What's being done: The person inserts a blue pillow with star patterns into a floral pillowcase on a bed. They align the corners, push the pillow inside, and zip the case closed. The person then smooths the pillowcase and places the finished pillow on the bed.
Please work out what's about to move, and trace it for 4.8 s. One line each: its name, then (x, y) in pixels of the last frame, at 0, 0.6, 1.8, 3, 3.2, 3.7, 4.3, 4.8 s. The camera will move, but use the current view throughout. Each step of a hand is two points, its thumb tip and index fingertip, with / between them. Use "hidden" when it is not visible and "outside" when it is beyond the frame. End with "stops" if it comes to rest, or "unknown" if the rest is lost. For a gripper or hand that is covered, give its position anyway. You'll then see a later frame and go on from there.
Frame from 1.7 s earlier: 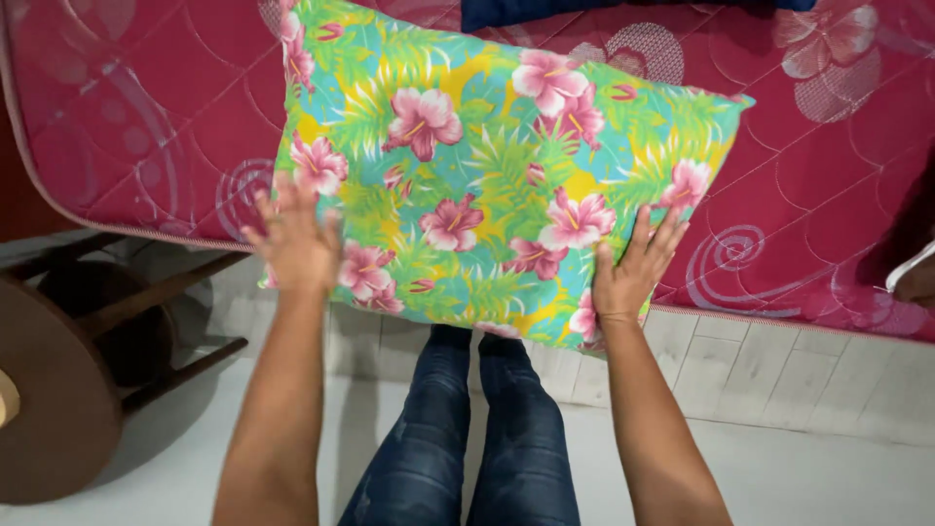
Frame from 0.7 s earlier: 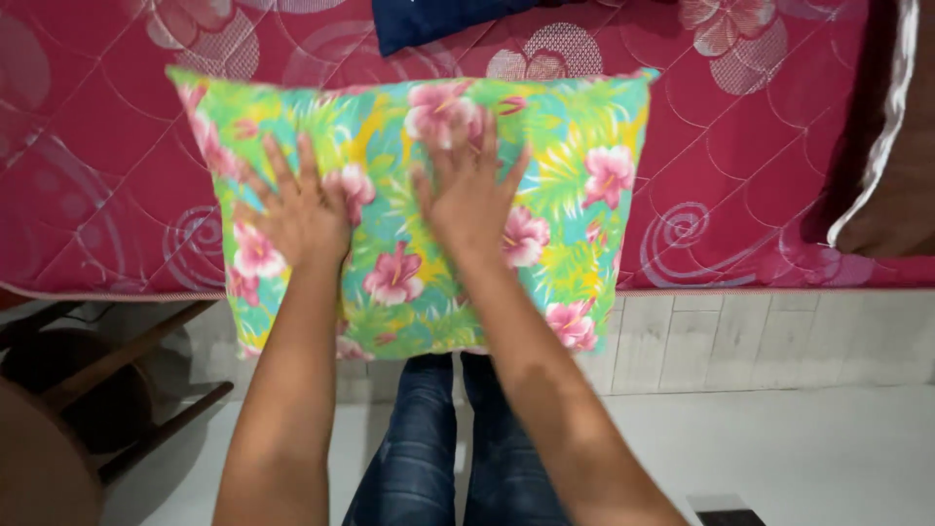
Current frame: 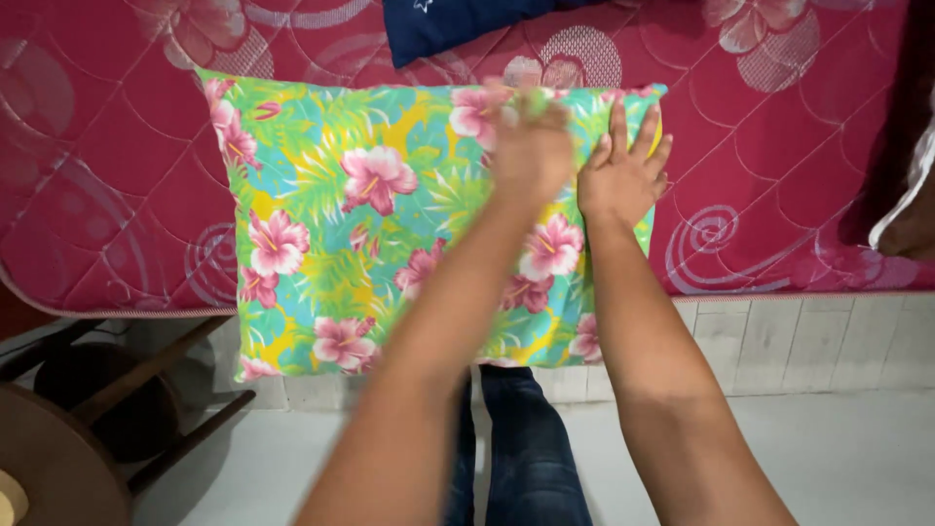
green floral pillow: (427, 226) (427, 226) (427, 226) (427, 226) (398, 222) (429, 196) (476, 176) (476, 176)
left hand: (563, 144)/(557, 110) (330, 145)/(314, 126) (367, 165)/(351, 125) (274, 295)/(222, 275) (209, 283)/(196, 272) (204, 222)/(193, 232) (546, 142)/(526, 98) (633, 155)/(633, 97)
right hand: (594, 144)/(616, 103) (598, 142)/(619, 102) (618, 139)/(644, 106) (436, 285)/(478, 213) (490, 294)/(528, 237) (648, 247)/(671, 233) (576, 277)/(647, 224) (566, 287)/(594, 241)

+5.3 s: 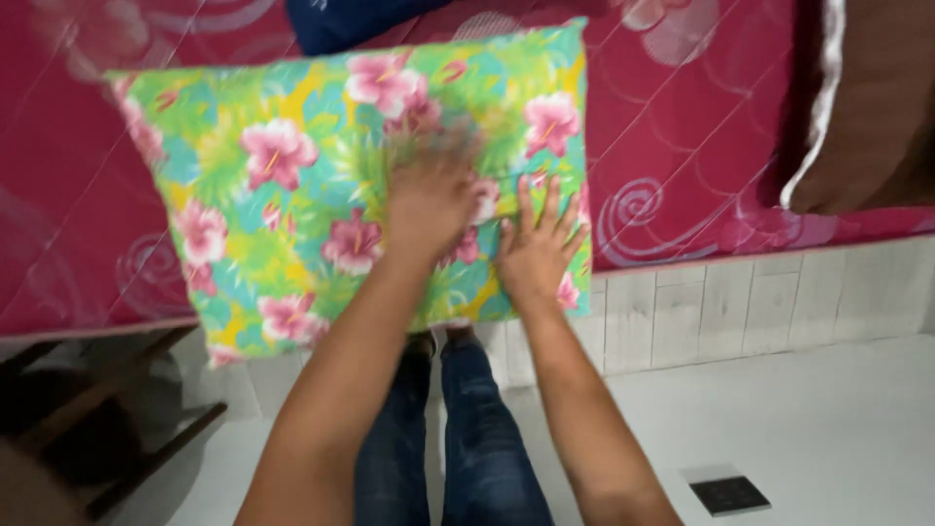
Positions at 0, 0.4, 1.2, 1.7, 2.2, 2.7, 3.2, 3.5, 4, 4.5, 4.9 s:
green floral pillow: (365, 193) (406, 220) (408, 234) (404, 233) (404, 233) (404, 233) (418, 230) (402, 250) (406, 254) (414, 320) (631, 419)
left hand: (474, 184)/(464, 135) (200, 214)/(212, 219) (302, 245)/(251, 240) (377, 214)/(369, 196) (253, 192)/(215, 161) (359, 268)/(345, 249) (252, 346)/(262, 355) (238, 367)/(253, 367) (249, 376)/(263, 374) (271, 403)/(295, 360) outside/(595, 507)
right hand: (504, 226)/(526, 182) (575, 177)/(592, 167) (556, 281)/(608, 242) (555, 266)/(618, 244) (404, 237)/(431, 181) (460, 184)/(497, 124) (463, 180)/(495, 127) (344, 221)/(352, 180) (227, 197)/(221, 151) (425, 402)/(426, 346) outside

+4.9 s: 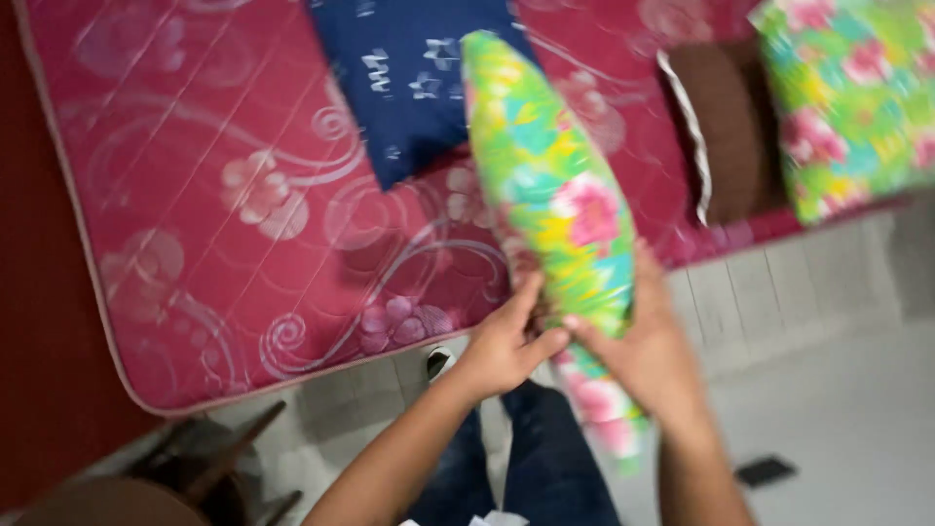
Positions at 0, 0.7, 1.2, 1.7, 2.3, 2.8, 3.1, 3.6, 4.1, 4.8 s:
green floral pillow: (558, 226) (698, 224) (679, 226) (681, 223) (895, 39) stops
left hand: (563, 333)/(537, 264) (557, 251)/(563, 248) (525, 237)/(524, 242) (539, 234)/(540, 237) outside outside outside outside outside outside
right hand: (568, 326)/(634, 245) (840, 301)/(867, 273) (854, 281)/outside (892, 233)/(910, 226) outside outside outside outside outside outside

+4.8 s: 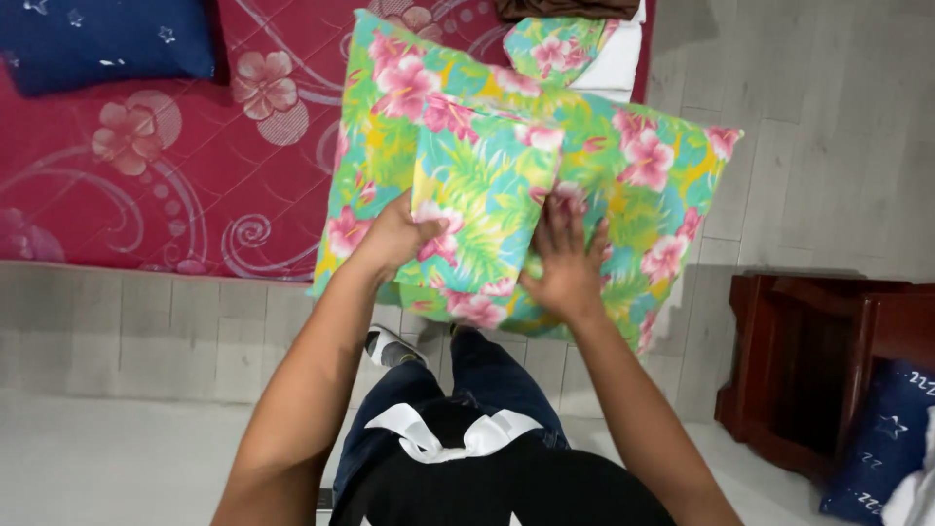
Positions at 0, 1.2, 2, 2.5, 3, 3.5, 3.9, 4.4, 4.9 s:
blue pillow with star pattern: (105, 39) (105, 39) (105, 39) (105, 39) (105, 39) outside (266, 137) (223, 115) (235, 127)
folded floral pillowcase: (482, 197) (340, 218) (277, 219) (240, 247) (125, 198) (64, 170) outside (19, 105) (19, 105)
left hand: (446, 224)/(446, 189) (340, 347)/(319, 288) (341, 309)/(285, 221) (200, 252)/(183, 196) (70, 189)/(62, 156) (19, 157)/(0, 131) outside (79, 57)/(105, 75) (118, 170)/(105, 144)
right hand: (511, 274)/(532, 219) (386, 249)/(345, 239) (321, 209)/(278, 254) (253, 207)/(241, 222) (211, 78)/(212, 89) (240, 64)/(244, 69) (380, 264)/(380, 267) (356, 194)/(373, 201) (345, 115)/(368, 92)

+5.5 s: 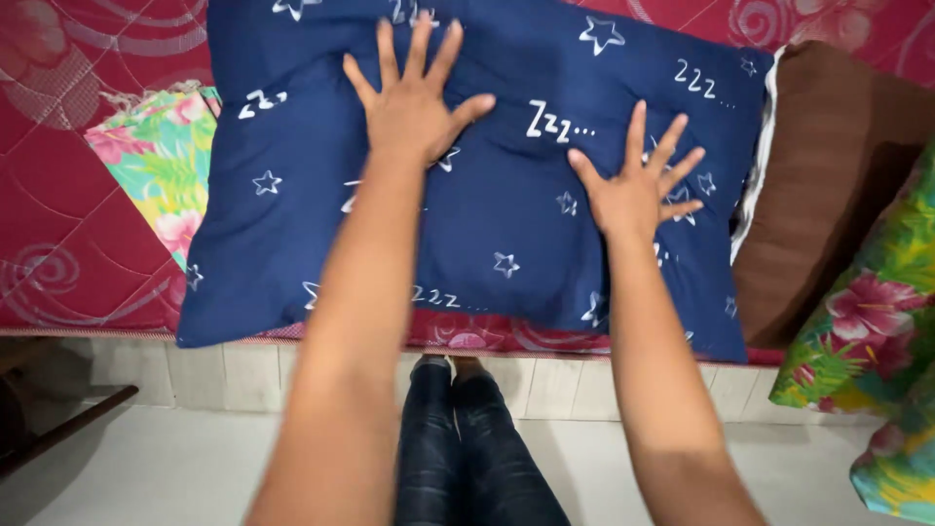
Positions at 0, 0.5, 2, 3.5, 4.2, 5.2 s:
blue pillow with star pattern: (482, 175) (482, 175) (482, 175) (509, 152) (465, 200) (461, 233)
left hand: (492, 116)/(461, 41) (585, 159)/(592, 109) (213, 195)/(145, 209) (556, 245)/(531, 193) (200, 221)/(182, 237) (324, 120)/(289, 81)
right hand: (562, 157)/(629, 101) (580, 158)/(639, 108) (629, 130)/(683, 90) (659, 264)/(688, 266) (676, 276)/(673, 269) (370, 312)/(396, 255)

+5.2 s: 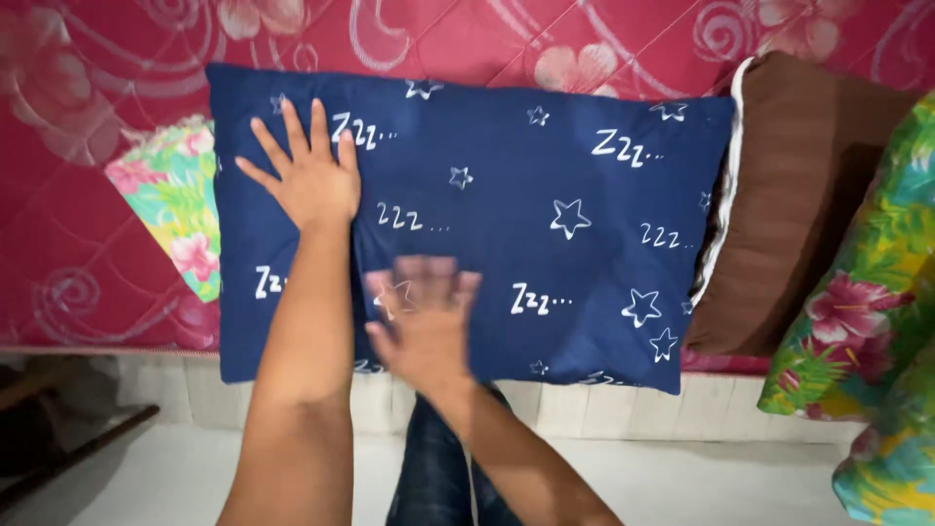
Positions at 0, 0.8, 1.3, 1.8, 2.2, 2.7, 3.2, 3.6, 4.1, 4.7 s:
folded floral pillowcase: (175, 202) (175, 202) (175, 202) (175, 202) (175, 202) (175, 202) (175, 202) (185, 217) (405, 236) (468, 208)
left hand: (343, 135)/(311, 102) (611, 235)/(614, 194) (321, 136)/(283, 113) (403, 276)/(383, 236) (323, 272)/(291, 240) (323, 275)/(290, 242) (268, 295)/(236, 269) (235, 245)/(229, 242) (394, 320)/(405, 279) (509, 226)/(507, 179)
right hand: (385, 312)/(409, 257) (624, 208)/(661, 176) (623, 205)/(662, 175) (631, 200)/(669, 171) (440, 281)/(477, 245) (532, 292)/(570, 247) (535, 282)/(579, 239) (535, 284)/(576, 242) (422, 351)/(417, 338) (505, 227)/(522, 189)

